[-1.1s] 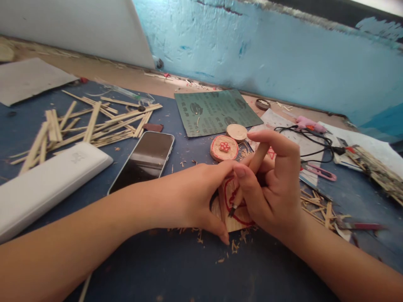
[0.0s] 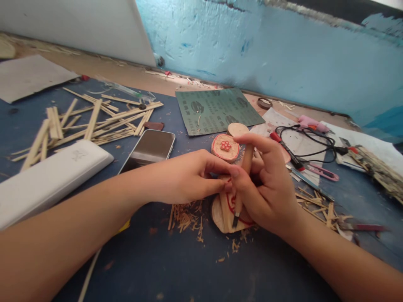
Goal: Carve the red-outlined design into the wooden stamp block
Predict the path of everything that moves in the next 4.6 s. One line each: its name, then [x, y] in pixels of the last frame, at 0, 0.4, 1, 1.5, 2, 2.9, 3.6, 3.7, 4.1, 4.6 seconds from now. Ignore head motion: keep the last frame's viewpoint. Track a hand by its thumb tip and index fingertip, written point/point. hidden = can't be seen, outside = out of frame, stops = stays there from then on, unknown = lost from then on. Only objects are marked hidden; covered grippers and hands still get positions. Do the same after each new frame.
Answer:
wooden-handled carving knife: [242, 185] [234, 186] [239, 185] [246, 183] [246, 186] [247, 182] [245, 182] [240, 186] [247, 181] [247, 181]
wooden stamp block with red circular design: [237, 206] [232, 213] [236, 210] stops
left hand: [238, 189]/[242, 198] [234, 198]/[239, 199] [237, 193]/[243, 196] [240, 191]/[245, 199] [240, 192]/[247, 197] [240, 190]/[242, 198] [240, 191]/[244, 197] [239, 192]/[242, 198] [241, 189]/[243, 199] [244, 192]/[241, 202]
right hand: [231, 172]/[233, 141] [220, 186]/[218, 156] [225, 177]/[224, 148] [234, 171]/[237, 144] [236, 171]/[237, 147] [238, 167]/[244, 143] [237, 168]/[240, 147] [230, 172]/[231, 151] [240, 166]/[245, 146] unknown

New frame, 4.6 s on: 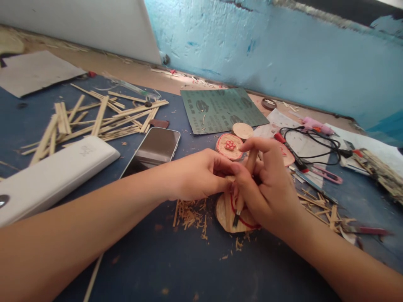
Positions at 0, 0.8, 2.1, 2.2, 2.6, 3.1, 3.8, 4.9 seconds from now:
wooden-handled carving knife: [253, 180] [253, 179] [252, 182] [251, 184] [253, 186] [239, 196] [246, 190] [259, 185]
left hand: [249, 192]/[246, 201] [244, 189]/[248, 192] [246, 188]/[248, 194] [244, 190]/[248, 195] [246, 190]/[249, 195] [242, 196]/[242, 200] [251, 192]/[245, 198] [250, 191]/[254, 197]

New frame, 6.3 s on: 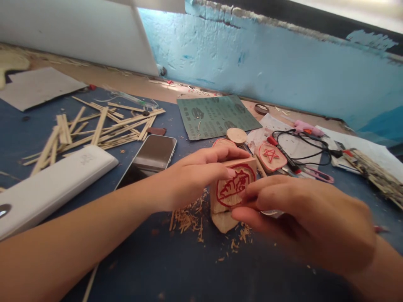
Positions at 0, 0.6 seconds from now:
wooden-handled carving knife: [253, 207] [245, 222]
wooden stamp block with red circular design: [234, 185] [254, 200]
left hand: [240, 173]/[255, 161] [255, 221]/[288, 179]
right hand: [241, 217]/[255, 219] [306, 263]/[250, 231]

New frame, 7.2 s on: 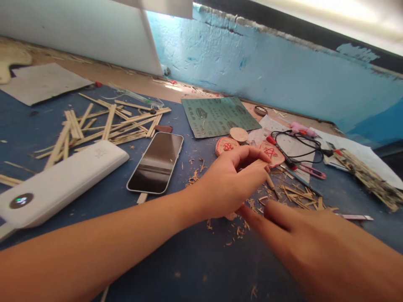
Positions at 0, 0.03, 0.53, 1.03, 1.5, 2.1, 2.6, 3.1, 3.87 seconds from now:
wooden-handled carving knife: [237, 214] [237, 214] [243, 206] stops
left hand: [275, 169]/[273, 167] [274, 169]/[272, 166] [264, 177]/[271, 165] [270, 171]/[269, 161] [264, 173]/[267, 160] [267, 170]/[265, 159] [273, 168]/[269, 163] [267, 175]/[270, 163] [264, 174]/[269, 162]

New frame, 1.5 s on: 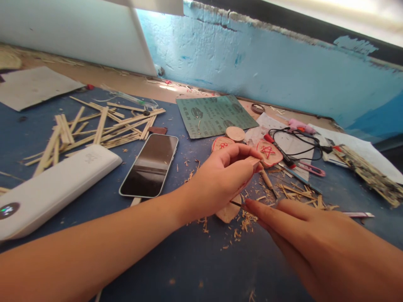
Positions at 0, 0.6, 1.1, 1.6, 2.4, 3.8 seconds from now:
left hand: [259, 174]/[262, 160] [262, 171]/[260, 159] [268, 169]/[265, 163] [261, 176]/[265, 163] [259, 175]/[264, 162] [275, 171]/[272, 170]
right hand: [283, 223]/[250, 212] [284, 231]/[248, 213] [268, 230]/[249, 222] [302, 246]/[249, 218] [309, 251]/[251, 214] [288, 248]/[250, 226]

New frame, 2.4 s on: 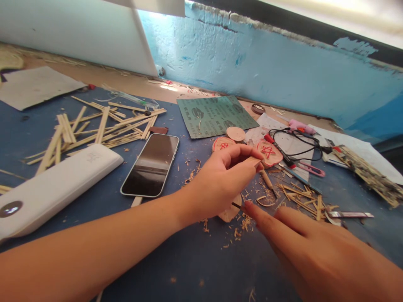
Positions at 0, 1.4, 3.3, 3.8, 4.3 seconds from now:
wooden-handled carving knife: [240, 207] hidden hidden hidden [251, 195]
wooden stamp block with red circular design: [256, 167] [257, 171] [256, 173] [257, 171] [228, 175]
left hand: [259, 174]/[264, 162] [275, 170]/[272, 170] [275, 172]/[271, 170] [277, 175]/[271, 169] [243, 161]/[244, 147]
right hand: [309, 250]/[252, 213] [288, 246]/[251, 225] [234, 239]/[229, 209] unknown

